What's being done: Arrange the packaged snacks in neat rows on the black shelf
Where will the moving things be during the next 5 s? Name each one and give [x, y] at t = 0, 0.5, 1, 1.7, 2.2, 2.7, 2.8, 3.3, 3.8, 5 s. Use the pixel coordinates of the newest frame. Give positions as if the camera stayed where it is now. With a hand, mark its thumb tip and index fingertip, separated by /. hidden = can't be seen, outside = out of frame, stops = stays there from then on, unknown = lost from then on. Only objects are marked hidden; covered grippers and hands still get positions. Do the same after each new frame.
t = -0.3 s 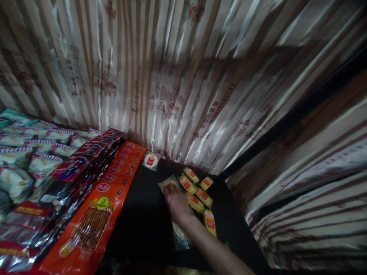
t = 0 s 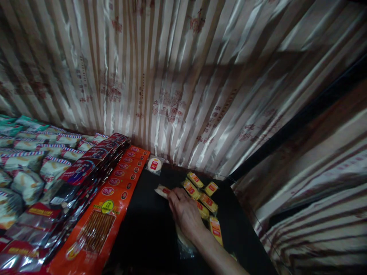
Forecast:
round white cake in clear wrapper: [164, 192] [154, 178] [156, 170] [154, 168] [153, 172] [153, 172] [153, 172] [153, 172] [153, 172] hidden
round white cake in clear wrapper: [185, 243] [185, 243] [185, 243] [185, 243] [188, 227] [184, 229] [186, 221] [182, 228] [158, 199] [151, 176]
right hand: [172, 199]/[168, 198] [162, 193]/[158, 187] [158, 174]/[158, 175] [160, 173]/[163, 170] [195, 248]/[193, 229] [200, 252]/[192, 237] [206, 246]/[197, 233] [207, 240]/[197, 237] [165, 202]/[165, 199] [158, 178]/[159, 174]

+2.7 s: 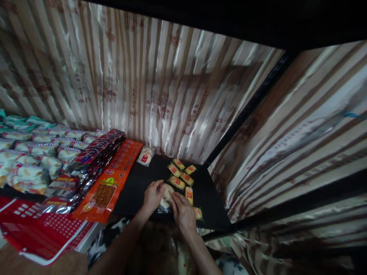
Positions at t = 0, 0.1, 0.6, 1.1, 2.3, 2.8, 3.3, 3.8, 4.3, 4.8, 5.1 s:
round white cake in clear wrapper: [166, 193] [167, 187] [162, 189] [147, 174] [143, 161] [142, 163] [142, 163] [142, 163] [142, 163] hidden hidden
round white cake in clear wrapper: hidden [164, 202] [164, 202] [164, 202] [164, 202] [163, 199] [156, 214] [154, 206] [147, 192] [141, 170] [140, 167]
left hand: [163, 186]/[164, 182] [161, 183]/[161, 178] [159, 190]/[157, 188] [142, 182]/[136, 176] [143, 175]/[146, 167] [160, 195]/[165, 191] [149, 215]/[154, 208] [147, 206]/[149, 199] [140, 192]/[140, 188] [139, 179]/[143, 169] [139, 178]/[143, 169]
right hand: [173, 201]/[170, 195] [176, 195]/[173, 191] [174, 187]/[171, 190] [152, 174]/[153, 173] [149, 162]/[150, 160] [168, 199]/[164, 194] [161, 225]/[155, 214] [158, 201]/[160, 199] [151, 195]/[152, 195] [146, 171]/[149, 170] [145, 168]/[146, 167]

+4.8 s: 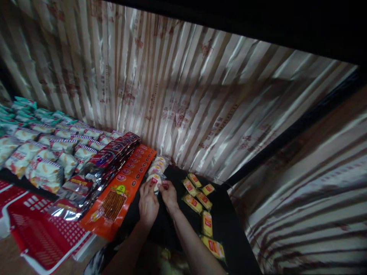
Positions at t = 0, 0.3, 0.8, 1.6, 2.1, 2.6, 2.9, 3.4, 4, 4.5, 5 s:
round white cake in clear wrapper: hidden hidden hidden outside outside outside [164, 226] [151, 188] [148, 187] stops
left hand: [152, 193]/[157, 182] [152, 191]/[156, 181] [152, 191]/[157, 183] outside outside outside/[162, 257] [155, 230]/[153, 212] [149, 208]/[154, 193] [146, 204]/[151, 191] [150, 272]/[157, 271] [146, 259]/[146, 240]
right hand: [160, 184]/[162, 183] [158, 179]/[159, 179] [162, 185]/[164, 181] outside outside outside [170, 233]/[172, 226] [155, 191]/[156, 189] [157, 195]/[160, 188] outside/[151, 271] [154, 271]/[150, 247]

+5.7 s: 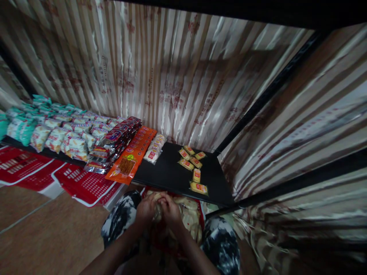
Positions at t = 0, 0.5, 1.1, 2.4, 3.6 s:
round white cake in clear wrapper: [158, 199] [159, 191] [154, 178] [149, 161] [149, 161]
left hand: [153, 199]/[158, 195] [151, 189]/[153, 186] [147, 171]/[150, 163] [150, 183]/[154, 178] [165, 199]/[163, 200]
right hand: [163, 201]/[159, 196] [168, 197]/[171, 186] [160, 178]/[160, 179] [169, 191]/[165, 189] [174, 219]/[169, 210]

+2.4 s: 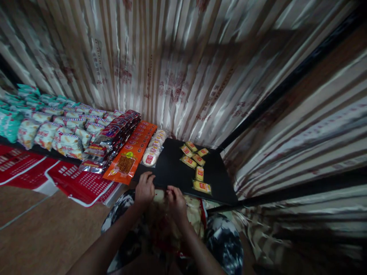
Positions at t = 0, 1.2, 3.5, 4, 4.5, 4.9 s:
round white cake in clear wrapper: hidden [171, 209] [146, 165] stops
round white cake in clear wrapper: hidden hidden hidden [158, 216] [159, 217] [157, 208]
left hand: [151, 182]/[155, 177] [167, 199]/[165, 200] unknown
right hand: [171, 191]/[167, 188] [177, 220]/[171, 211] [163, 194]/[161, 192] [165, 218]/[160, 214] [167, 217]/[162, 213] [164, 211]/[165, 200]

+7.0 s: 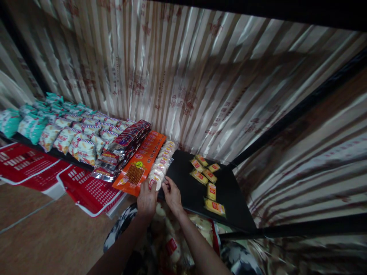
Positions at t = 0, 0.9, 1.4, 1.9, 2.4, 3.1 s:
round white cake in clear wrapper: [155, 181] [158, 173] [156, 176] stops
round white cake in clear wrapper: hidden hidden hidden [175, 225] [174, 221] [165, 215]
left hand: [155, 190]/[156, 182] [159, 181]/[159, 174] [160, 191]/[162, 184] [173, 237]/[176, 230] [167, 217]/[171, 215] [163, 203]/[167, 197]
right hand: [164, 184]/[165, 178] [170, 182]/[168, 177] [176, 210]/[172, 206] [181, 232]/[176, 220] [185, 225]/[181, 215] [169, 219]/[170, 216]

